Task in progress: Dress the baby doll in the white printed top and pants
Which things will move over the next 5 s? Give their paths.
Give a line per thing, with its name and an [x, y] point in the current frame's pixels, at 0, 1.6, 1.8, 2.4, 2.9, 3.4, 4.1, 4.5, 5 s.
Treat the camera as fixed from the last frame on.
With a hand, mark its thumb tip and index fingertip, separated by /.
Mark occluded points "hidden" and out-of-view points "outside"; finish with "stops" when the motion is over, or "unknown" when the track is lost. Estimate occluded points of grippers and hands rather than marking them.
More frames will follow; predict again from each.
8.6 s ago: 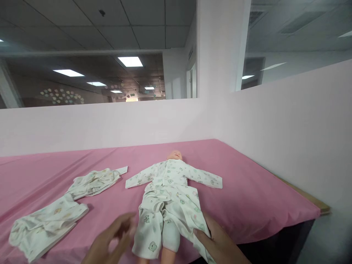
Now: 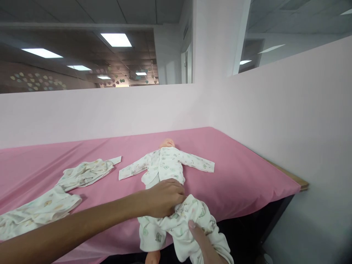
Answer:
white pants with green print: [180, 223] [182, 224] [181, 223] [175, 212] [172, 209] [168, 216] [170, 205] stops
white printed buttoned top: [164, 164] [164, 164] [164, 164] [164, 164] [164, 164] [164, 164] [164, 164] [164, 159] [166, 152]
left hand: [170, 201]/[173, 208] [172, 223]/[183, 215] [173, 218]/[183, 213] [166, 202]/[172, 200] [164, 199]/[170, 194] [150, 216]/[155, 191] [149, 185]/[150, 185] [152, 169]/[155, 168] [150, 156]/[150, 159]

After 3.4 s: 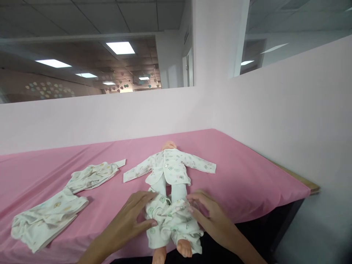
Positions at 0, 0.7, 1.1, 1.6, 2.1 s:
white pants with green print: [172, 219] [173, 208] stops
white printed buttoned top: [169, 165] [169, 165] [168, 161] [169, 155] [168, 154]
left hand: [154, 219]/[158, 194] [153, 187]/[154, 188] [156, 171]/[159, 170] [154, 158]/[154, 161] [154, 173]/[151, 179]
right hand: [192, 206]/[187, 201] [183, 181]/[183, 182] [185, 175]/[182, 170] [183, 158]/[182, 158] [177, 170]/[178, 174]

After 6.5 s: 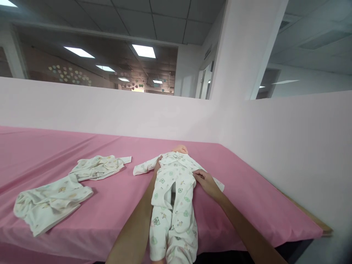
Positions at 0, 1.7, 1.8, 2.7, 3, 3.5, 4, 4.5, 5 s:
white pants with green print: [174, 205] [177, 207] [177, 206] [177, 208] [177, 208] [177, 208] [177, 208] [177, 208] [177, 212]
white printed buttoned top: [177, 158] [177, 158] [177, 158] [181, 161] [180, 163] [182, 162] [180, 168] stops
right hand: [194, 174]/[191, 176] [169, 157]/[170, 159] [172, 158]/[173, 159] [205, 169]/[201, 168] [207, 173]/[204, 177] [198, 171]/[194, 173] [200, 178]/[197, 178] [202, 185]/[204, 191] [198, 191]/[202, 198]

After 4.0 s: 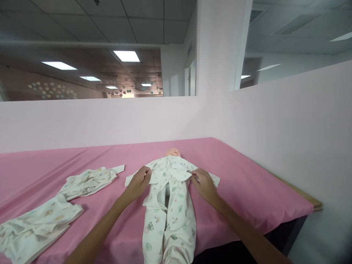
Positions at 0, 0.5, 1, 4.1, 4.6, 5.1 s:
baby doll: [169, 180] [169, 180] [170, 182] hidden hidden [169, 172]
white pants with green print: [169, 211] [169, 211] [170, 215] [173, 201] stops
white printed buttoned top: [171, 169] [171, 169] [170, 171] hidden hidden [170, 161]
left hand: [152, 171]/[151, 176] [150, 186]/[152, 184] [149, 188]/[151, 189] [153, 222]/[157, 213] [147, 250]/[149, 257] [135, 177]/[135, 182]
right hand: [192, 175]/[189, 176] [196, 181]/[198, 187] [192, 188]/[196, 195] unknown

